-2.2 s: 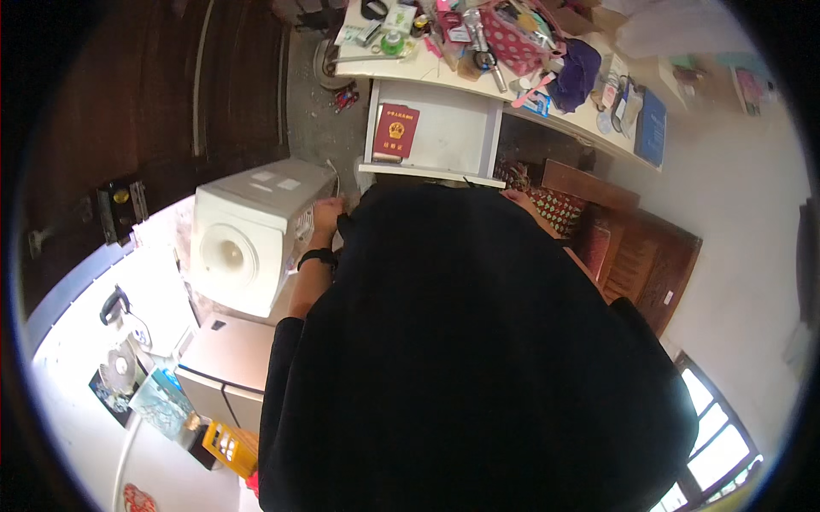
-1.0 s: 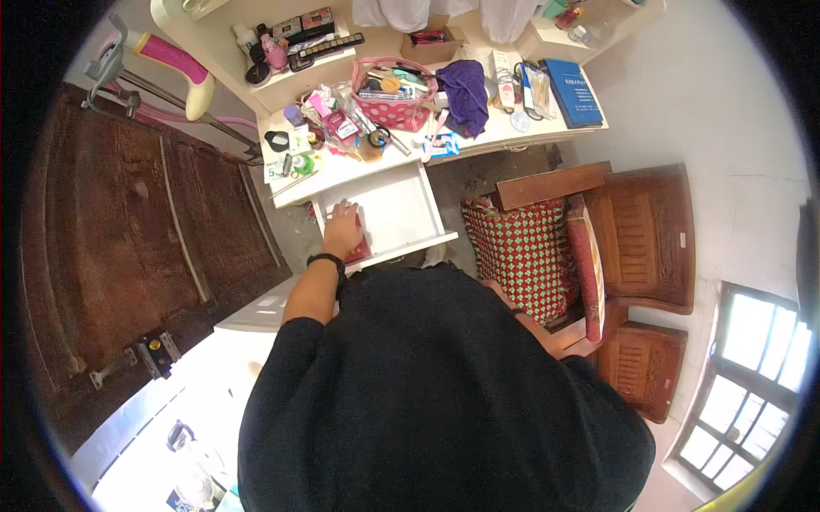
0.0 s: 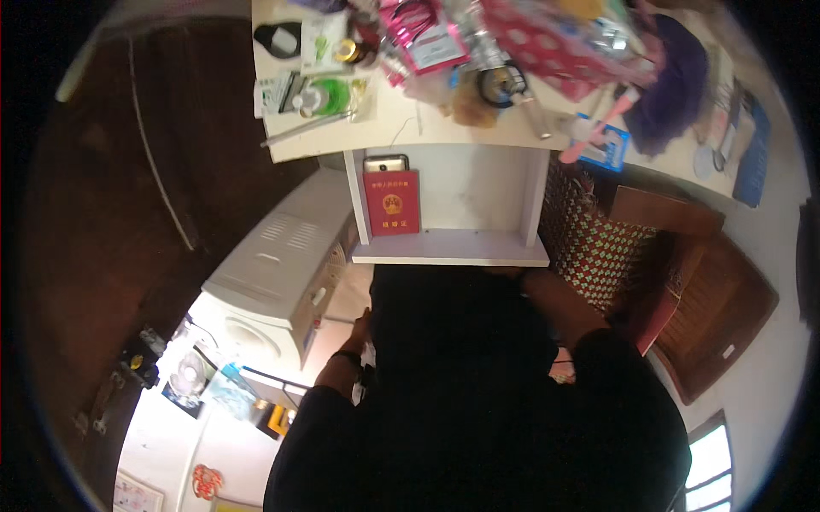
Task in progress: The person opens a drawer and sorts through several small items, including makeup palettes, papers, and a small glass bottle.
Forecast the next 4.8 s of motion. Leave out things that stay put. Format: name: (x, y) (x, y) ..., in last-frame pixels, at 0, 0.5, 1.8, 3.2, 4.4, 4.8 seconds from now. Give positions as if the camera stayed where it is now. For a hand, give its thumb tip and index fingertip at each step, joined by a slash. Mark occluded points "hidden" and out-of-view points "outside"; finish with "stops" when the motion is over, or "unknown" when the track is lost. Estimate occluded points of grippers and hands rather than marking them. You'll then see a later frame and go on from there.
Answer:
flat blue and white packet: (602, 145) (602, 145) (602, 145) (614, 183) (390, 180) (345, 351)
left hand: (369, 307)/(379, 316) (367, 341)/(385, 346) (363, 314)/(378, 314) (405, 227)/(394, 202) (418, 200)/(403, 175) (417, 196)/(392, 162)
right hand: (501, 250)/(497, 248) (507, 283)/(508, 282) (476, 235)/(480, 238) (604, 148)/(605, 143) (375, 159)/(404, 121) (317, 155)/(330, 136)

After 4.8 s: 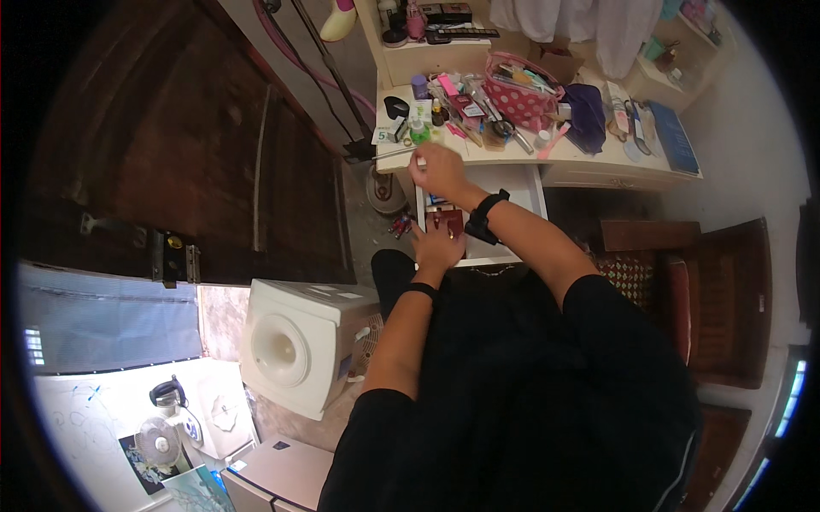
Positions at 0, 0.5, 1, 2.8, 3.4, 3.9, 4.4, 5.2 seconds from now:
white box with green picture: (420, 113) hidden hidden (396, 134) (437, 188) stops
small white box with dark side: (400, 129) (400, 129) (400, 129) hidden (458, 198) (468, 189) (475, 183) hidden
left hand: (463, 235)/(443, 215) (466, 228)/(446, 216) (469, 228)/(451, 214) (460, 236)/(441, 218) (462, 217)/(447, 193) (462, 222)/(447, 199) (467, 223)/(451, 198) (466, 227)/(446, 209)
right hand: (414, 161)/(420, 158) (397, 125)/(416, 117) (419, 122)/(416, 111) (394, 132)/(392, 129) (458, 206)/(457, 191) (454, 166)/(455, 162) (468, 181)/(468, 175) (510, 149)/(505, 136)

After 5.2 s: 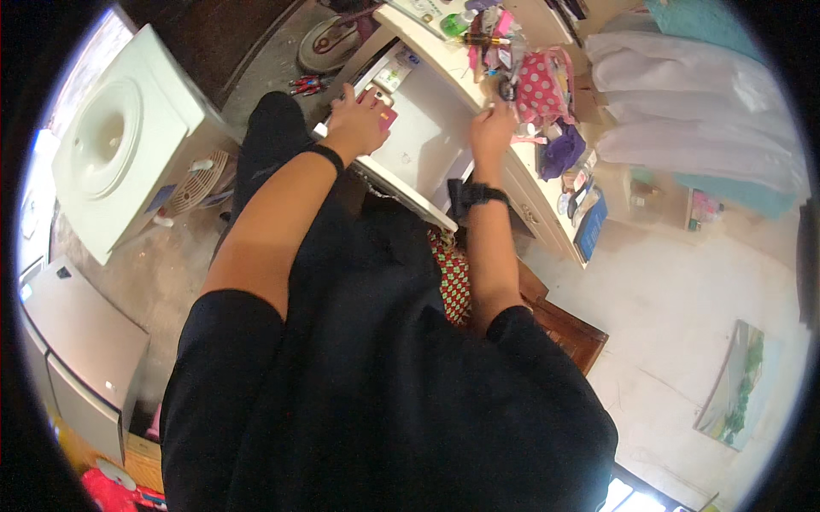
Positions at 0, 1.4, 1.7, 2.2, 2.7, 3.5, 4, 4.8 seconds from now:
small glass bottle with white cap: hidden hidden hidden hidden hidden hidden (537, 137) (379, 150)
left hand: (381, 131)/(377, 101) (385, 131)/(377, 106) (387, 136)/(379, 108) (380, 137)/(378, 113) (380, 136)/(376, 107) (379, 135)/(381, 109) (372, 134)/(369, 105) (362, 135)/(370, 99)
right hand: (487, 108)/(494, 96) (436, 95)/(435, 96) (436, 93)/(445, 89) (435, 79)/(442, 79) (424, 85)/(431, 73) (415, 83)/(419, 76) (514, 135)/(533, 132) (374, 154)/(382, 139)

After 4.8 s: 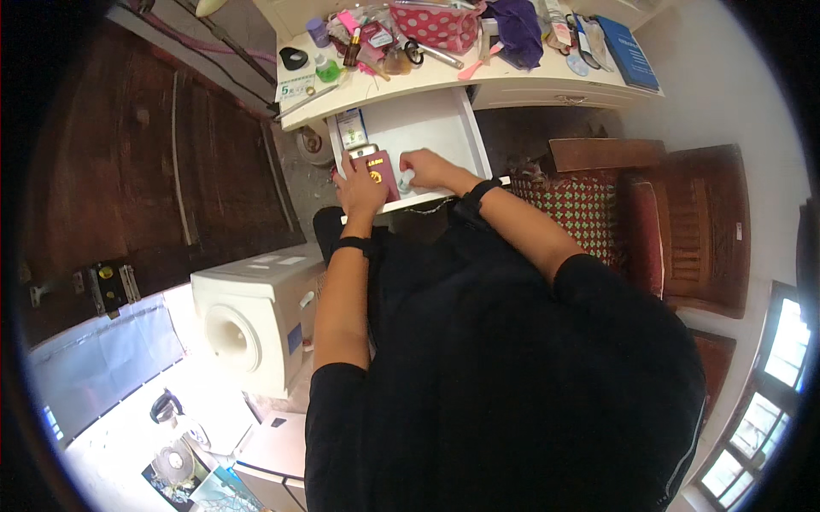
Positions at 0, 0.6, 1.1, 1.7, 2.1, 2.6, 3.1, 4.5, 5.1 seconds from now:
small glass bottle with white cap: (406, 180) (397, 190) (394, 193) (397, 192) (397, 192) (397, 192) hidden hidden hidden
long white and pink box: (557, 26) (557, 26) (557, 26) (558, 20) (565, 19) (432, 140) (386, 137) (398, 152) (427, 180)
right hand: (407, 185)/(402, 170) (402, 189)/(394, 179) (397, 189)/(396, 187) (546, 34)/(559, 29) (575, 21)/(570, 27) (476, 153)/(464, 146) (398, 173)/(393, 153) (406, 189)/(410, 138) (447, 175)/(436, 171)

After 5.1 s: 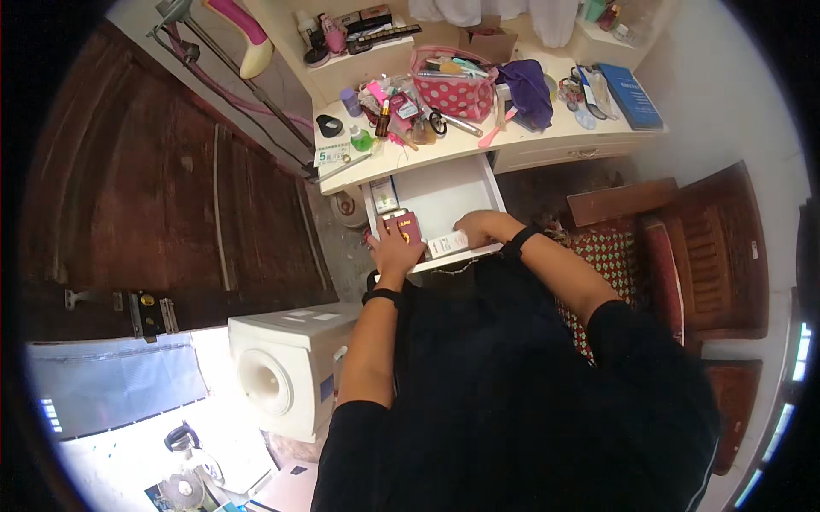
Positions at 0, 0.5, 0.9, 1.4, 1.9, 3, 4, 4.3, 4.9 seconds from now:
small white carton: hidden hidden (503, 90) (521, 79) (453, 219) (432, 232) stops
clear plastic palette lid: hidden hidden hidden hidden hidden hidden (422, 104) (435, 150) (437, 206)
right hand: (473, 237)/(464, 233) (454, 211)/(448, 197) (510, 108)/(503, 85) (518, 87)/(527, 79) (452, 216)/(450, 206) (425, 195)/(423, 183) (447, 94)/(445, 86) (467, 131)/(466, 133) (472, 191)/(466, 180)

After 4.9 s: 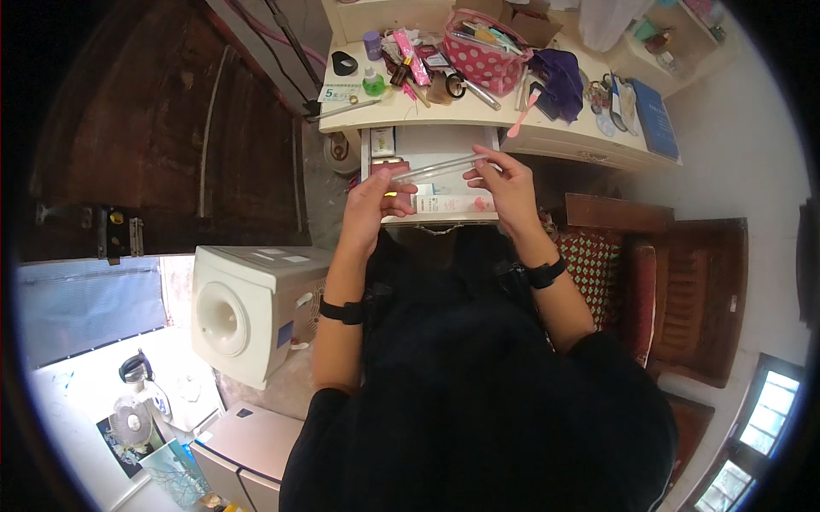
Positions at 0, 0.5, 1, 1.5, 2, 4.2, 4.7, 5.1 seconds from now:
clear plastic palette lid: (438, 168) (452, 180) (445, 195) (440, 185) (440, 178) (433, 220) (445, 219) (450, 218)
long black eyeshadow palette: outside outside outside outside outside (433, 223) (444, 221) (450, 220)
left hand: (384, 170)/(404, 170) (419, 188)/(420, 169) (433, 211)/(425, 185) (433, 202)/(421, 182) (431, 199)/(417, 180) (413, 243)/(405, 206) (414, 237)/(409, 204) (433, 242)/(416, 209)
right hand: (477, 161)/(473, 149) (486, 188)/(482, 165) (471, 198)/(468, 182) (468, 187)/(467, 172) (464, 2)/outside (476, 225)/(467, 186) (484, 232)/(483, 182) (497, 215)/(496, 177)

